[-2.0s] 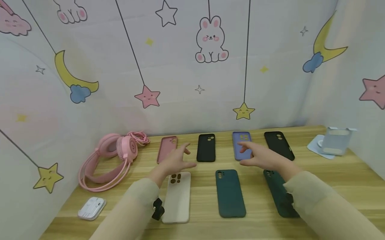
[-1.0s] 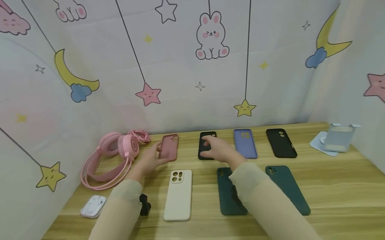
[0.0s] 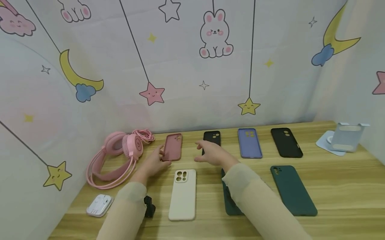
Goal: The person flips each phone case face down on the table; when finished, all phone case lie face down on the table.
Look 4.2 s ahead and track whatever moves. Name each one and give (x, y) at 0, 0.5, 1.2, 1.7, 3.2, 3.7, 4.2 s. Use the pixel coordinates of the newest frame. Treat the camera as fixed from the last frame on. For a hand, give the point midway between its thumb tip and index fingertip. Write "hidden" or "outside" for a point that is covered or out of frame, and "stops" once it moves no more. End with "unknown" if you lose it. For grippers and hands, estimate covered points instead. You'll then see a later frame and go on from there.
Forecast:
right hand: (191, 150) (188, 148) (184, 150) (184, 153) (174, 151) stops

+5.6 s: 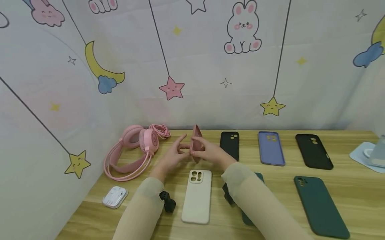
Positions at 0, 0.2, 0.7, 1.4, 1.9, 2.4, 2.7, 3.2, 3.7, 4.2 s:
pink phone case: (196, 143) (197, 143) (198, 143) (200, 145) (201, 145) (202, 145) (202, 145) (205, 151) stops
left hand: (186, 143) (188, 146) (190, 149) (192, 150) (192, 150) (192, 151) stops
right hand: (188, 144) (189, 144) (191, 144) (196, 145) (198, 145) (200, 145) (200, 146) (199, 153) (201, 153) (203, 153)

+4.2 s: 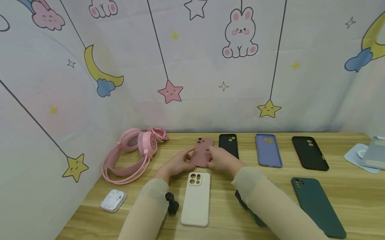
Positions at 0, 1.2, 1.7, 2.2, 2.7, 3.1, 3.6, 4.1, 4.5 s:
left hand: (192, 155) (185, 154) (189, 149) (205, 147) (208, 147) (212, 148) (218, 148) (219, 150) (220, 151)
right hand: (202, 155) (206, 152) (230, 149) (237, 157) (243, 161) (239, 157) (231, 153) stops

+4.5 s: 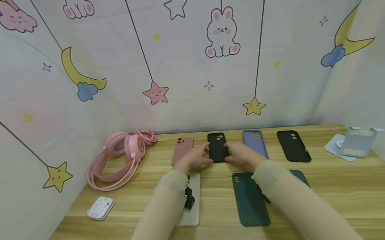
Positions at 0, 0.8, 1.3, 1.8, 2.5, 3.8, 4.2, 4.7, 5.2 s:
right hand: (221, 151) (219, 152) (216, 149) (212, 147) (215, 147) (224, 151) (223, 155) (221, 157) (230, 152)

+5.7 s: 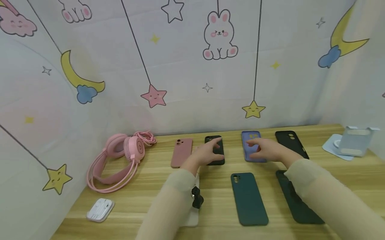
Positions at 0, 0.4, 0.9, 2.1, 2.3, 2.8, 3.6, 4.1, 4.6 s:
left hand: (220, 146) (231, 146) (241, 151) (245, 157) (245, 157) (247, 154) (246, 154) (247, 152) (248, 149)
right hand: (244, 148) (253, 151) (258, 154) (258, 156) (258, 155) (259, 155) (258, 154) (254, 151) (249, 147)

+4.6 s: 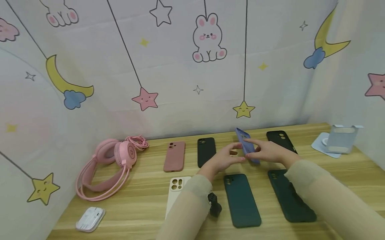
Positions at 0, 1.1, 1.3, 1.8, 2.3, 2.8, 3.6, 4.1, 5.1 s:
left hand: (240, 150) (240, 153) (240, 153) (242, 158) (244, 156) (244, 157) (242, 158) (240, 157) (245, 151)
right hand: (240, 147) (242, 146) (242, 145) (242, 145) (248, 146) (253, 147) (252, 155) (252, 156) (273, 151)

